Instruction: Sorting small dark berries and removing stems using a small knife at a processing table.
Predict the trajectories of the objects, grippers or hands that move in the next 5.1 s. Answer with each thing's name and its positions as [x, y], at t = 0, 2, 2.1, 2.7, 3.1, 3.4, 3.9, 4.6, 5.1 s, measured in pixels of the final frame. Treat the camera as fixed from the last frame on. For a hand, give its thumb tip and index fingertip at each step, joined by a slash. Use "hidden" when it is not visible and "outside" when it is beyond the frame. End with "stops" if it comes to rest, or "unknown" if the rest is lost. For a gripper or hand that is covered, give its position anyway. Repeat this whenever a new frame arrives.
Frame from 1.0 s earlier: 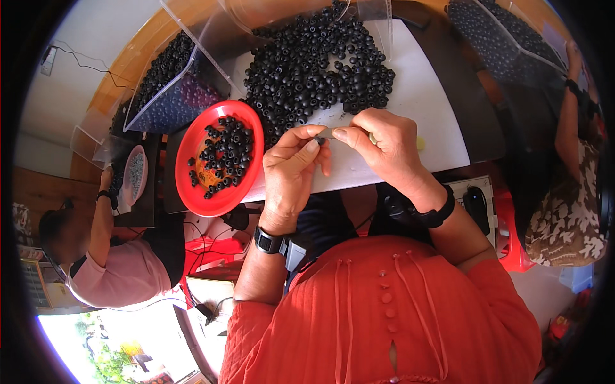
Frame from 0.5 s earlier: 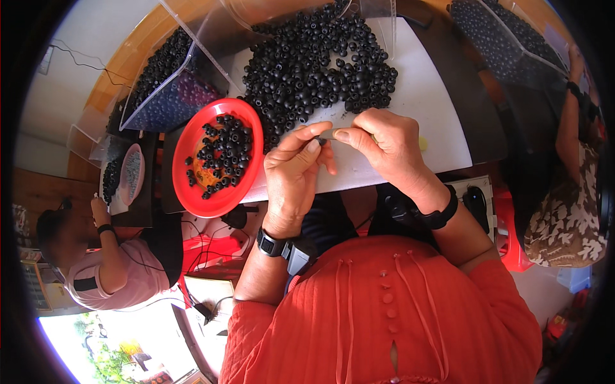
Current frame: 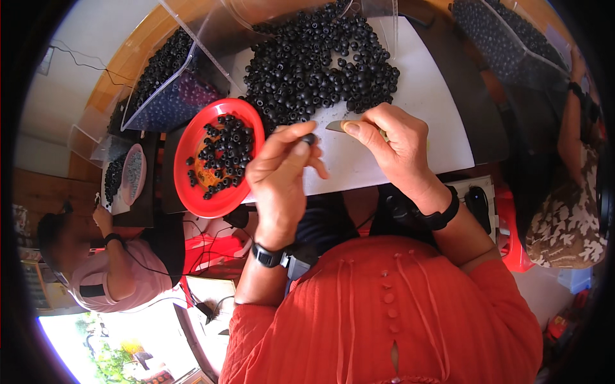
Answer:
small knife: [337, 126] [344, 131] [347, 128] [317, 128] [343, 108] [347, 121] [351, 109] [346, 115] [317, 135]
small dark berry: hidden [306, 156] [306, 156] [311, 159] [311, 158] [313, 157] [313, 157] [313, 168] [292, 159]
left hand: [303, 143]/[310, 124] [304, 161]/[303, 154] [305, 161]/[303, 153] [311, 164]/[307, 154] [312, 163]/[309, 153] [312, 163]/[311, 153] [311, 163]/[311, 154] [315, 175]/[309, 165] [296, 167]/[288, 156]
right hand: [346, 123]/[371, 135] [367, 136]/[367, 127] [370, 136]/[369, 127] [347, 137]/[342, 133] [372, 117]/[368, 116] [377, 122]/[372, 121] [381, 118]/[378, 116] [364, 123]/[368, 123] [335, 136]/[341, 135]

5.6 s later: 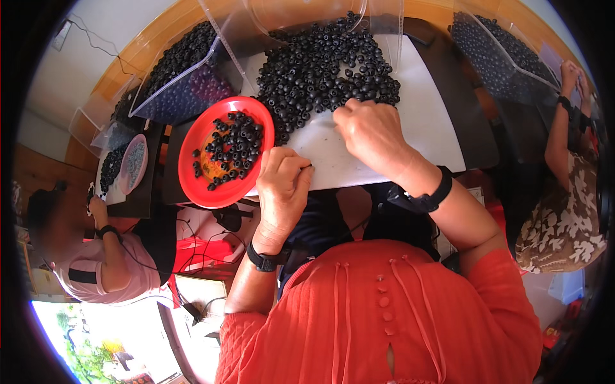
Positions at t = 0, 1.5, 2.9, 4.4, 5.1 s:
small knife: [327, 123] [347, 98] [344, 114] [341, 115] [356, 97]
small dark berry: [308, 166] [329, 125] [330, 126] [331, 126] hidden
left hand: [307, 169]/[305, 161] [322, 126]/[328, 116] [323, 126]/[332, 113] [322, 128]/[334, 116] [291, 129]/[291, 117]
right hand: [343, 129]/[343, 128] [363, 108]/[367, 110] [341, 118]/[366, 129] [345, 114]/[364, 126] [365, 98]/[375, 111]

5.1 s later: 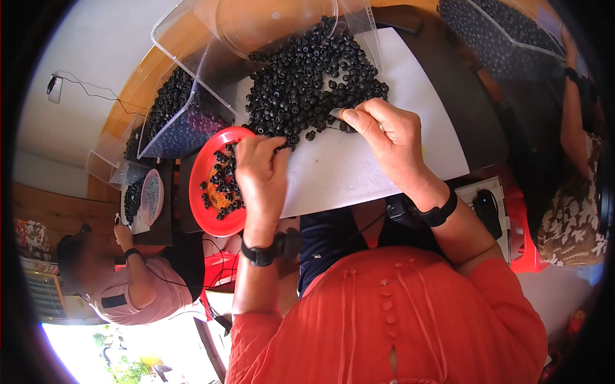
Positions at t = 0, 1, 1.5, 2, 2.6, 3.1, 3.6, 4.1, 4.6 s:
small knife: [336, 113] [330, 121] [327, 123] [327, 125] [323, 140] [326, 145] stops
small dark berry: [310, 135] [310, 146] [310, 151] [318, 156] stops
left hand: [284, 152]/[281, 142] [307, 143]/[303, 135] [305, 154]/[309, 144] [309, 165]/[313, 151] [315, 154]/[319, 139] stops
right hand: [345, 113]/[359, 124] [339, 120]/[354, 128] [336, 123]/[355, 131] [335, 124]/[355, 131] [331, 136]/[354, 142] [332, 142]/[355, 147] stops

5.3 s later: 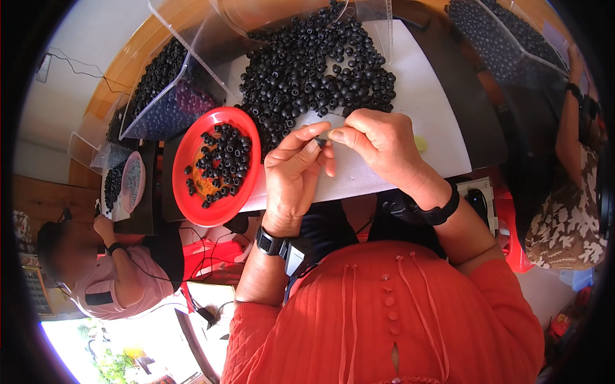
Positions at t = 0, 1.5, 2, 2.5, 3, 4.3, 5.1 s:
small knife: [326, 134] [340, 106] [325, 119] [323, 131] [324, 135] stops
small dark berry: hidden [314, 118] [313, 132] [319, 139] [316, 142] stops
left hand: [313, 141]/[325, 124] [314, 124]/[312, 115] [311, 136]/[311, 125] [309, 141]/[317, 125] stops
right hand: [331, 134]/[356, 139] [353, 105]/[362, 114] [335, 117]/[356, 127] [330, 128]/[356, 136] [331, 132]/[357, 139] [334, 131]/[356, 135] [336, 131]/[351, 134]

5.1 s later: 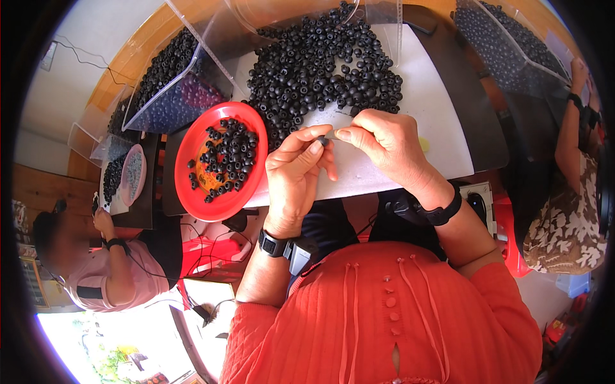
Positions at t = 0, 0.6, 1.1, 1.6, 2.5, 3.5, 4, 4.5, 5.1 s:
small knife: [332, 134] [332, 136] [331, 138] [329, 140] [328, 137] [331, 123] [333, 120] [338, 118] [342, 112]
left hand: [316, 142]/[325, 127] [315, 144]/[325, 128] [316, 145]/[326, 130] [312, 143]/[323, 131] [313, 141]/[323, 121] [309, 122]/[293, 87] [332, 140]/[334, 112] [297, 173]/[298, 153] [320, 163]/[322, 153]
right hand: [344, 130]/[358, 133] [345, 131]/[357, 133] [342, 136]/[357, 135] [339, 138]/[357, 138] [337, 132]/[360, 138] [341, 122]/[362, 129] [344, 118]/[360, 124] [346, 118]/[362, 127] [350, 112]/[366, 124]

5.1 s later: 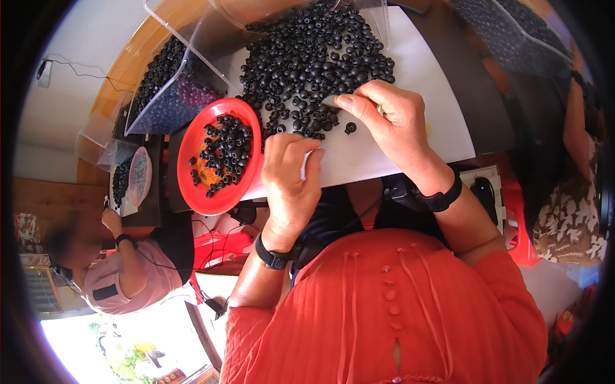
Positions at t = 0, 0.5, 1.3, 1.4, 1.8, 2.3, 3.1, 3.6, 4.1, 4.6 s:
small knife: [331, 100] [337, 92] [323, 127] [323, 126] [325, 125] [322, 129] [322, 128] [322, 130] [324, 116] [325, 116]
small dark berry: [351, 128] [337, 130] [316, 133] [316, 135] [316, 138] [314, 138] [312, 136] [314, 137] [305, 137] hidden
left hand: [314, 152]/[315, 142] [341, 131]/[344, 120] [310, 136]/[314, 120] [312, 137]/[314, 119] [307, 143]/[315, 125] [306, 140]/[316, 120] [306, 138]/[316, 118] [308, 139]/[317, 121] [298, 142]/[302, 122] [268, 152]/[266, 141]
right hand: [339, 99]/[357, 109] [346, 90]/[361, 100] [331, 122]/[352, 125] [330, 122]/[351, 126] [331, 120]/[354, 125] [329, 124]/[357, 127] [328, 123]/[358, 127] [327, 127]/[358, 129] [332, 112]/[352, 118] [334, 112]/[353, 117]

